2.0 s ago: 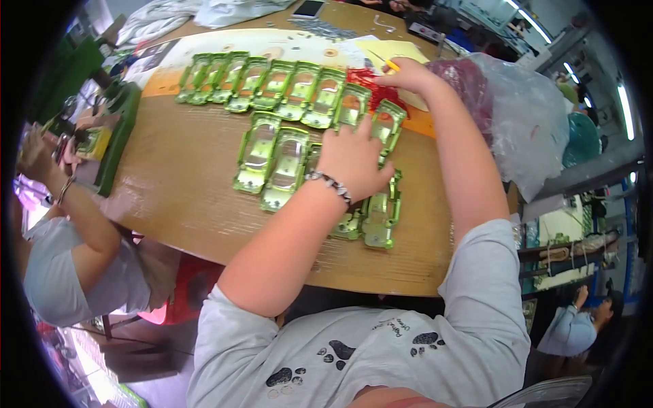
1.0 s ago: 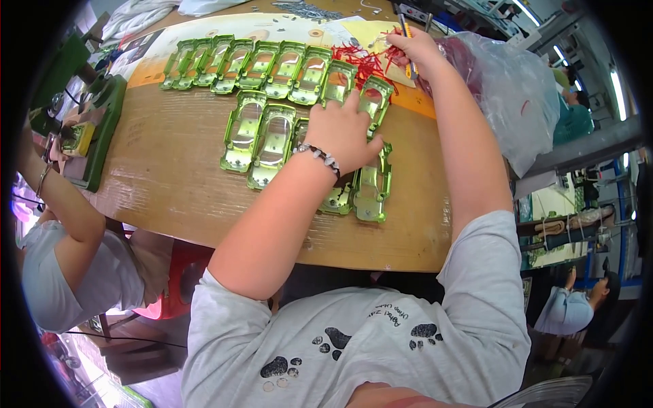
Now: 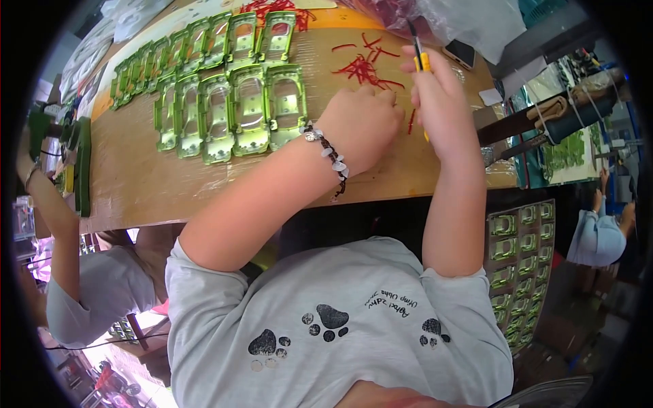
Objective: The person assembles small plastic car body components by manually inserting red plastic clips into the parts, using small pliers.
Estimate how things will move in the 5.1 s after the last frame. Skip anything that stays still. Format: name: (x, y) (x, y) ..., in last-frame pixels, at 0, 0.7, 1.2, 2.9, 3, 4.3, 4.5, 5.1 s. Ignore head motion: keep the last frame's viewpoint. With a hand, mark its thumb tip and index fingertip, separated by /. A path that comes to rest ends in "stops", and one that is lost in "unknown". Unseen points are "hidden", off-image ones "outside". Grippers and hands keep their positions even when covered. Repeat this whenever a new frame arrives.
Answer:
yellow-handled craft knife: (423, 63) (446, 182) (412, 131) (398, 162) (398, 162) (421, 161) (422, 160) (436, 174)
thin red plastic clip: (411, 120) (412, 131) (394, 146) (392, 138) (392, 138) (387, 115) stops
left hand: (385, 137)/(383, 123) (401, 134)/(395, 115) (384, 150)/(384, 128) (377, 145)/(366, 144) (378, 145)/(366, 143) (376, 89)/(374, 86) (374, 91)/(374, 85) (395, 123)/(391, 123)
right hand: (413, 65)/(410, 51) (431, 190)/(439, 161) (401, 145)/(412, 119) (403, 177)/(406, 167) (403, 177)/(407, 168) (419, 169)/(424, 156) (420, 169)/(426, 156) (429, 183)/(437, 165)

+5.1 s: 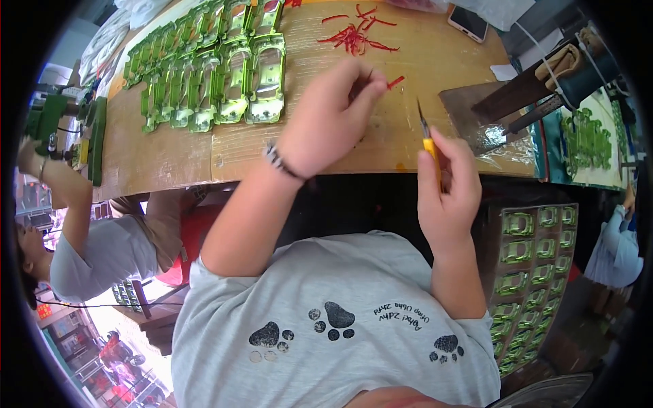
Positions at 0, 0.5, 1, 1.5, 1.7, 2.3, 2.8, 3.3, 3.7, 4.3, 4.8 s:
yellow-handled craft knife: (428, 145) (409, 155) (418, 161) (427, 160) (457, 180) (460, 214) (453, 218) (441, 216) (442, 225) (392, 219) (375, 186)
thin red plastic clip: (395, 82) (390, 122) (392, 148) hidden hidden hidden hidden hidden (385, 234) (353, 184) (353, 137)
left hand: (379, 87)/(377, 89) (368, 133)/(380, 136) (380, 153)/(390, 137) (365, 215)/(372, 208) (364, 240)/(371, 231) (385, 229)/(383, 217) (383, 255)/(382, 251) (379, 252)/(385, 247) (382, 236)/(389, 231) (355, 192)/(347, 188) (350, 157)/(341, 160)
right hand: (421, 156)/(428, 135) (414, 182)/(411, 154) (419, 180)/(418, 156) (423, 169)/(424, 150) (448, 190)/(454, 171) (453, 222)/(461, 205) (448, 227)/(454, 211) (438, 226)/(441, 209) (436, 236)/(439, 215) (385, 228)/(389, 200) (376, 199)/(375, 176)

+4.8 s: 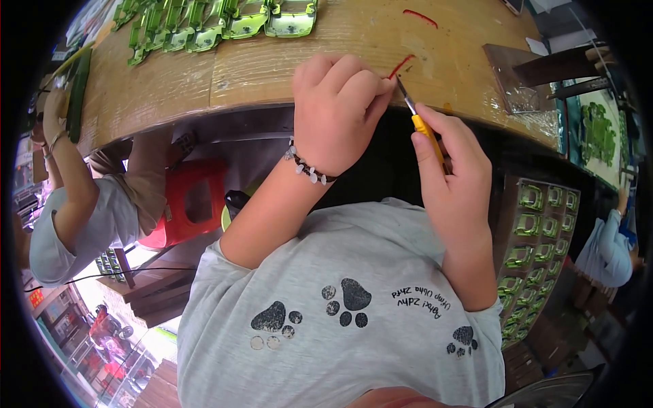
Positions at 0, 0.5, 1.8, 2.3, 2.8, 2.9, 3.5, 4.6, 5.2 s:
yellow-handled craft knife: (419, 123) (421, 121) (460, 135) (465, 137) (458, 123) (456, 123) (444, 119) (467, 126) (464, 129)
thin red plastic clip: (401, 65) (406, 76) (406, 25) stops
thin red plastic clip: hidden hidden hidden (444, 45) (438, 67) (439, 67) (439, 77) (414, 26) (400, 21)
left hand: (388, 91)/(381, 90) (388, 92)/(386, 94) outside (416, 52)/(411, 38) (412, 71)/(406, 61) (412, 76)/(406, 67) (415, 84)/(415, 75) (400, 18)/(385, 13) outside
right hand: (419, 138)/(421, 112) (424, 136)/(424, 111) (456, 146)/(463, 125) (460, 147)/(469, 125) (454, 137)/(462, 112) (452, 135)/(460, 111) (441, 134)/(444, 110) (464, 136)/(471, 114) (459, 137)/(468, 113)

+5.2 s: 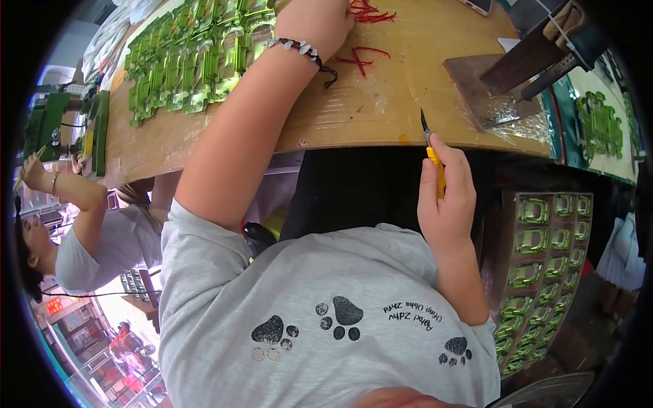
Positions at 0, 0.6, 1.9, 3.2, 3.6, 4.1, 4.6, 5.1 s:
yellow-handled craft knife: (432, 154) (434, 155) (376, 122) (403, 117) (405, 120) (407, 120) (407, 122) (382, 115)
thin red plastic clip: hidden hidden (366, 90) (353, 72) stops
left hand: (347, 17)/(336, 18) (364, 11)/(359, 7) (353, 104)/(338, 85) (340, 19)/(330, 19) (334, 21)/(324, 24) (350, 43)/(346, 34) (359, 22)/(351, 20) (358, 110)/(351, 106)
right hand: (428, 163)/(433, 138) (429, 164)/(434, 139) (385, 146)/(384, 118) (404, 135)/(406, 105) (404, 138)/(407, 106) (406, 135)/(407, 105) (405, 138)/(407, 106) (392, 157)/(385, 119)

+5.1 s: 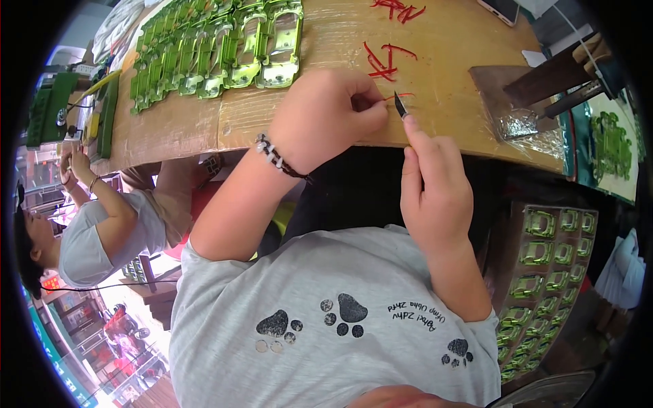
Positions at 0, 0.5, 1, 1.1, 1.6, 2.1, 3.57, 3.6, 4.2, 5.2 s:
yellow-handled craft knife: (405, 117) (399, 117) (402, 117) (402, 117) (404, 115) (436, 106) (426, 154) (417, 153) (380, 126) (451, 147)
thin red plastic clip: (399, 96) (404, 106) (407, 107) (408, 106) (408, 106) (409, 110) (391, 83) stops
left hand: (381, 109)/(373, 105) (378, 114)/(377, 108) (382, 118)/(375, 111) (383, 118)/(376, 111) (390, 115)/(377, 109) (394, 113)/(383, 107) (353, 110)/(357, 101) (355, 110)/(358, 100) (358, 114)/(356, 105) (408, 24)/(399, 17)
right hand: (411, 160)/(408, 122) (407, 168)/(406, 127) (413, 167)/(413, 129) (413, 165)/(413, 129) (413, 169)/(411, 129) (436, 158)/(443, 119) (425, 167)/(433, 133) (416, 167)/(422, 134) (387, 157)/(391, 125) (447, 162)/(456, 132)

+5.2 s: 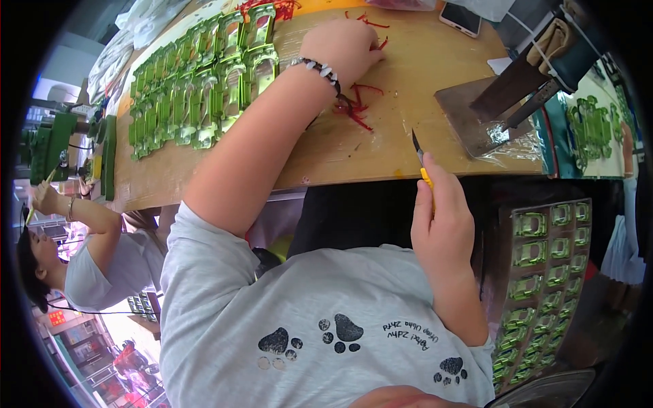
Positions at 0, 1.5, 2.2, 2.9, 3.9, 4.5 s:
yellow-handled craft knife: (424, 172) (396, 152) (395, 160) (375, 164) (397, 162) (397, 171)
thin red plastic clip: (383, 44) (348, 128) (346, 117) hidden hidden hidden
thin red plastic clip: hidden hidden hidden (353, 126) (364, 138) (350, 124)
left hand: (377, 56)/(368, 49) (333, 138)/(329, 131) (331, 47)/(320, 45) (335, 142)/(338, 130) (340, 156)/(340, 147) (336, 56)/(325, 51)
right hand: (422, 187)/(427, 158) (400, 177)/(402, 144) (396, 183)/(399, 149) (382, 192)/(378, 154) (402, 190)/(402, 157) (399, 190)/(399, 159)

